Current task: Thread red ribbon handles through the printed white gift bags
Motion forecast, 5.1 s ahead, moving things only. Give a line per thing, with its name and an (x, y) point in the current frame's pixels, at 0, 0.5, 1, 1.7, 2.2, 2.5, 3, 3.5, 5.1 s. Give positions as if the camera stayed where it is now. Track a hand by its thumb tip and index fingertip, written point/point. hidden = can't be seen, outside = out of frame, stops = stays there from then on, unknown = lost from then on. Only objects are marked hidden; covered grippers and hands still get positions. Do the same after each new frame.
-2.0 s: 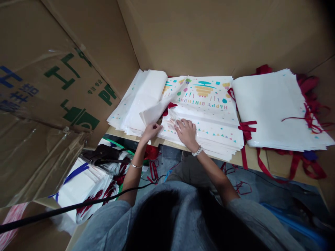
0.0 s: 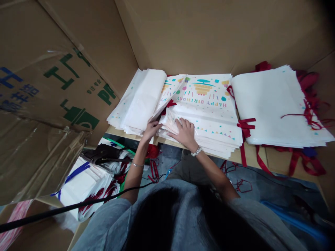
left hand: (163, 124)/(161, 128) (162, 131)/(160, 127) (165, 127)/(159, 130) (162, 135)/(160, 126) (163, 128)/(157, 129) (163, 127)/(157, 129) (160, 123)/(157, 128) (164, 129)/(158, 131) (162, 130)/(160, 130)

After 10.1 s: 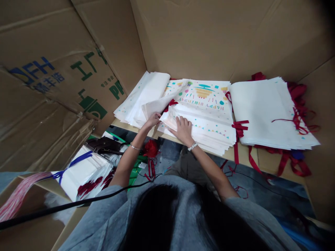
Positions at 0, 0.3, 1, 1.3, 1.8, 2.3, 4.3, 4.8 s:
left hand: (162, 122)/(161, 117) (163, 124)/(162, 120) (164, 121)/(160, 123) stops

